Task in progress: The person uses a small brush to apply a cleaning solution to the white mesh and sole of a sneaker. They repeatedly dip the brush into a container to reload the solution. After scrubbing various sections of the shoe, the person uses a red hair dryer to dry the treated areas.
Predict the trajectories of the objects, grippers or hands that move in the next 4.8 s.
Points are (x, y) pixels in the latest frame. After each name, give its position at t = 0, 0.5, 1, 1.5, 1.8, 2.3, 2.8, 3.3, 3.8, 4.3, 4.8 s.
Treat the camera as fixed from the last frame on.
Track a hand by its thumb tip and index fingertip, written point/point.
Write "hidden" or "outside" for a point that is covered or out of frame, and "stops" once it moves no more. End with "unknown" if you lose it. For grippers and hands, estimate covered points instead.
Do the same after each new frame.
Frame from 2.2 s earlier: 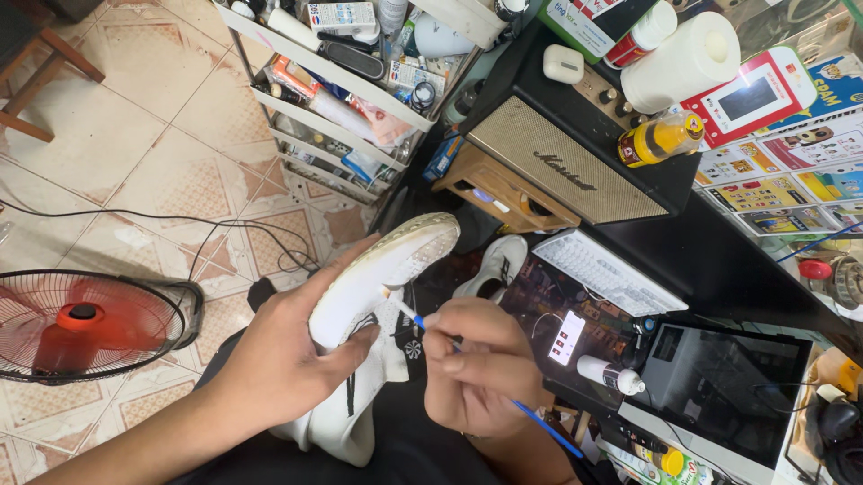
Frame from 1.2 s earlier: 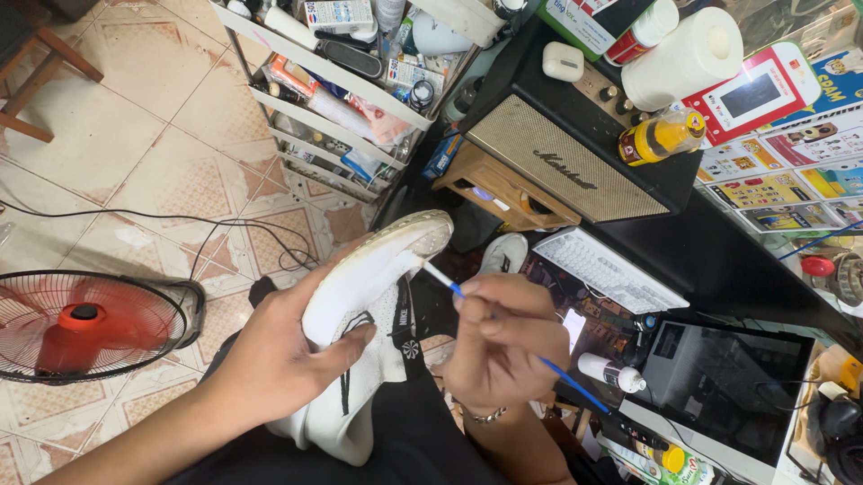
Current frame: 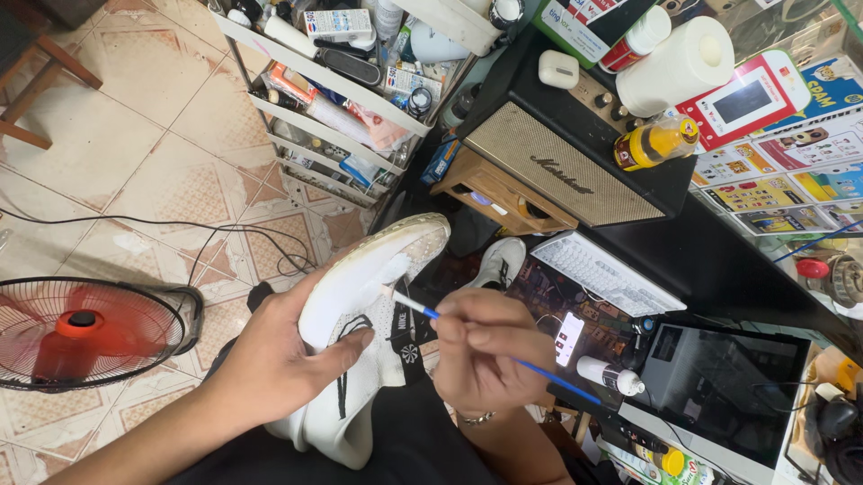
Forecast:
left hand: (365, 340)/(368, 257) (363, 330)/(366, 259) (319, 306)/(319, 222) (313, 294)/(307, 223) (311, 299)/(311, 223) (334, 327)/(354, 238) (341, 372)/(361, 278) (342, 388)/(358, 289) (337, 396)/(363, 298) (337, 406)/(363, 301) (335, 405)/(360, 298)
right hand: (458, 309)/(492, 317) (464, 291)/(496, 298) (599, 55)/(628, 71) outside outside (556, 214)/(577, 222) (557, 268)/(576, 274) (556, 276)/(578, 282) (557, 284)/(574, 290) (562, 295)/(576, 301) (562, 288)/(578, 296)

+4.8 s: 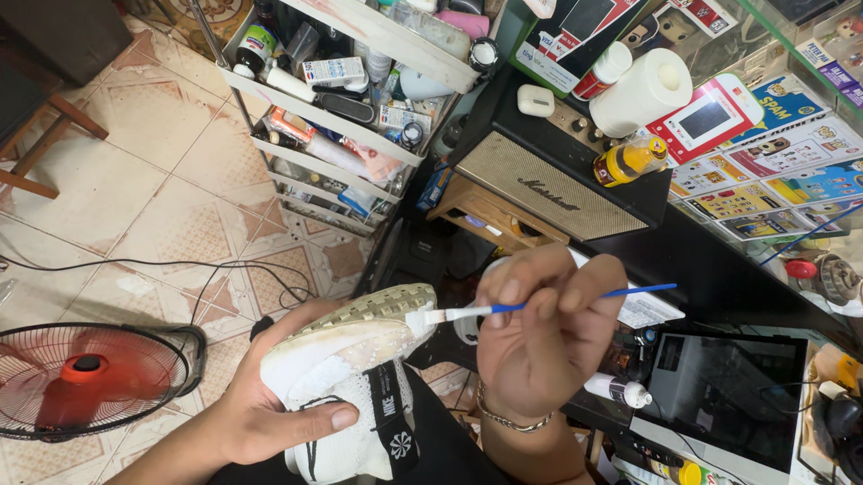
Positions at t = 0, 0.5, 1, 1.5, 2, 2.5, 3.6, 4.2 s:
left hand: (350, 415)/(368, 315) (360, 374)/(353, 297) (363, 360)/(356, 285) (363, 367)/(356, 286) (363, 371)/(355, 292) (364, 369)/(358, 285) (363, 354)/(353, 282) (362, 350)/(350, 286)
right hand: (547, 290)/(562, 296) (510, 353)/(552, 359) (454, 342)/(495, 350) (441, 351)/(479, 362) (451, 357)/(491, 366) (479, 324)/(515, 342) (455, 313)/(489, 322) (468, 291)/(504, 292)

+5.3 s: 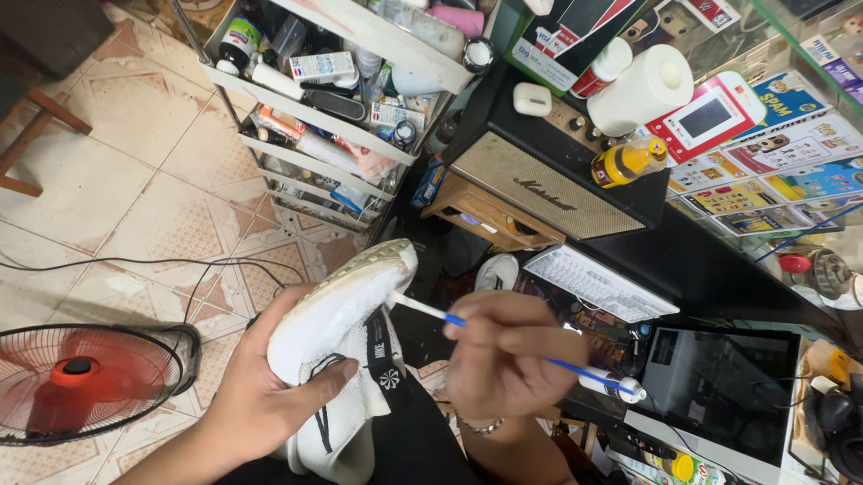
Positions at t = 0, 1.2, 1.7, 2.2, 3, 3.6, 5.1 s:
left hand: (351, 375)/(338, 302) (322, 351)/(309, 266) (340, 365)/(344, 286) (348, 387)/(349, 307) (350, 395)/(344, 318) (349, 392)/(342, 320) (330, 394)/(340, 307)
right hand: (478, 312)/(514, 321) (528, 45)/(549, 56) (478, 291)/(516, 295) (490, 332)/(532, 343) (471, 348)/(523, 360) (477, 341)/(529, 356) (497, 310)/(523, 322)

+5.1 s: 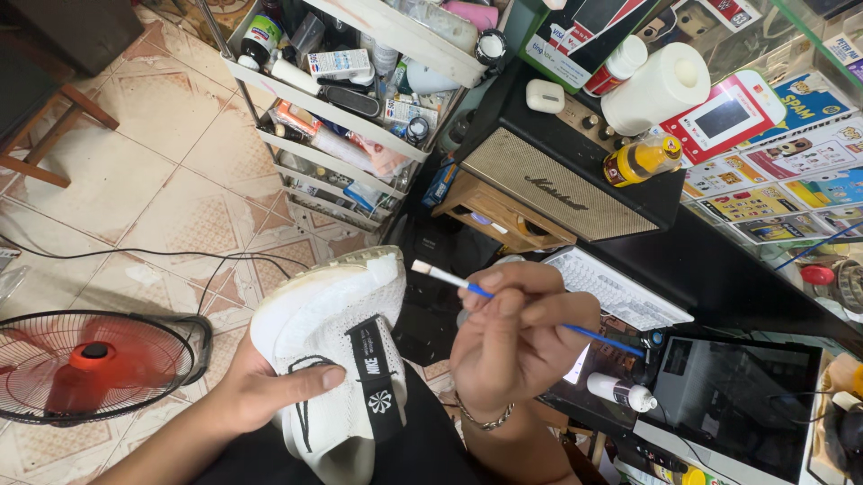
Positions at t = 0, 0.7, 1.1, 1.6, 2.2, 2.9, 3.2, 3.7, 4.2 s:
left hand: (336, 375)/(349, 292) (304, 321)/(328, 284) (322, 377)/(319, 276) (335, 348)/(330, 294) (334, 340)/(338, 292) (346, 348)/(338, 283) (347, 353)/(346, 290) (345, 357)/(346, 293) (347, 359)/(351, 294)
right hand: (502, 294)/(528, 306) (568, 56)/(592, 62) (533, 35)/(555, 37) (579, 53)/(596, 61) (456, 293)/(491, 297) (472, 299)/(509, 308) (470, 298)/(509, 310) (479, 309)/(519, 317) (473, 308)/(513, 322)

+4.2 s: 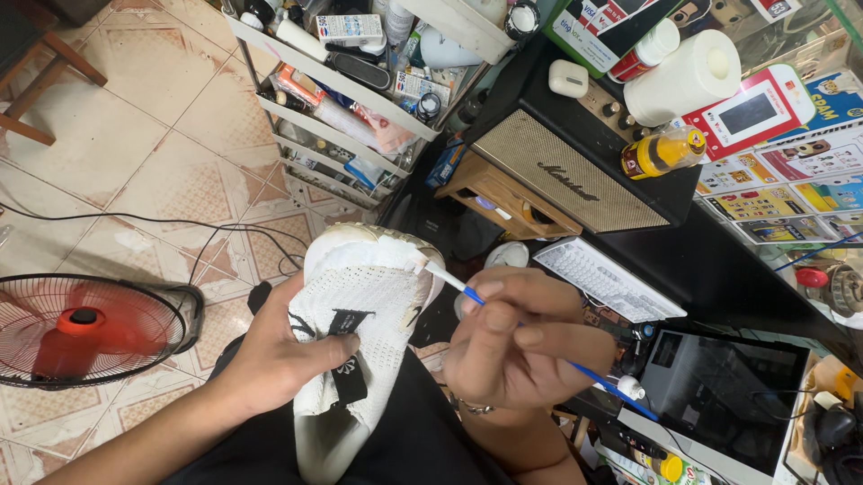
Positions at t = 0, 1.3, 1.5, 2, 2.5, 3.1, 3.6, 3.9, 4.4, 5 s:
left hand: (354, 342)/(359, 276) (352, 345)/(360, 285) (353, 348)/(360, 291) (349, 349)/(356, 292) (345, 349)/(345, 288) (344, 351)/(349, 293) (349, 356)/(359, 300) (347, 358)/(356, 301) (345, 357)/(352, 298) (343, 351)/(348, 295)
right hand: (500, 302)/(543, 319) (508, 319)/(547, 332) (492, 315)/(535, 331) (495, 323)/(534, 337) (497, 333)/(535, 349) (474, 346)/(515, 365) (468, 342)/(517, 367) (475, 344)/(522, 365) (466, 339)/(512, 359) (479, 336)/(519, 351)

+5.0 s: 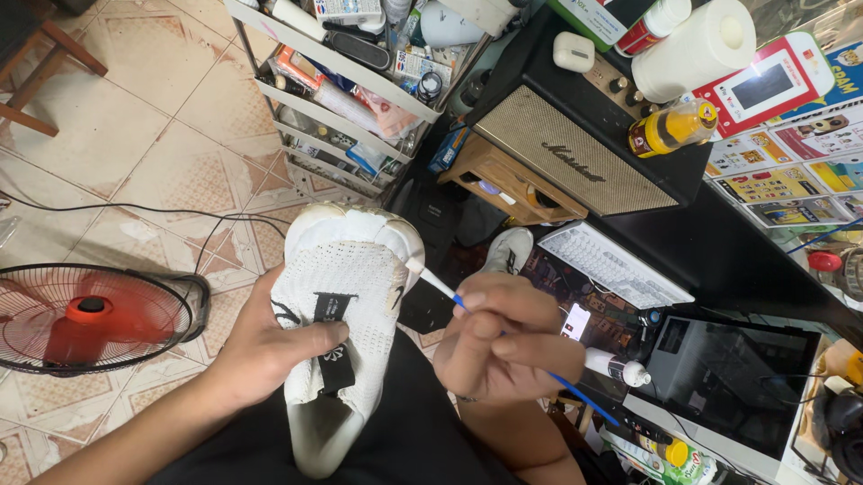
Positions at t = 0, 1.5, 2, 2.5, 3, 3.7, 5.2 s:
left hand: (341, 331)/(345, 275) (337, 317)/(341, 277) (332, 318)/(337, 276) (332, 321)/(338, 283) (339, 321)/(338, 272) (336, 316)/(342, 265) (327, 316)/(331, 260)
right hand: (476, 310)/(517, 324) (444, 303)/(479, 321) (439, 305)/(473, 321) (431, 315)/(461, 330) (472, 291)/(506, 298) (465, 274)/(499, 282) (563, 199)/(587, 219)

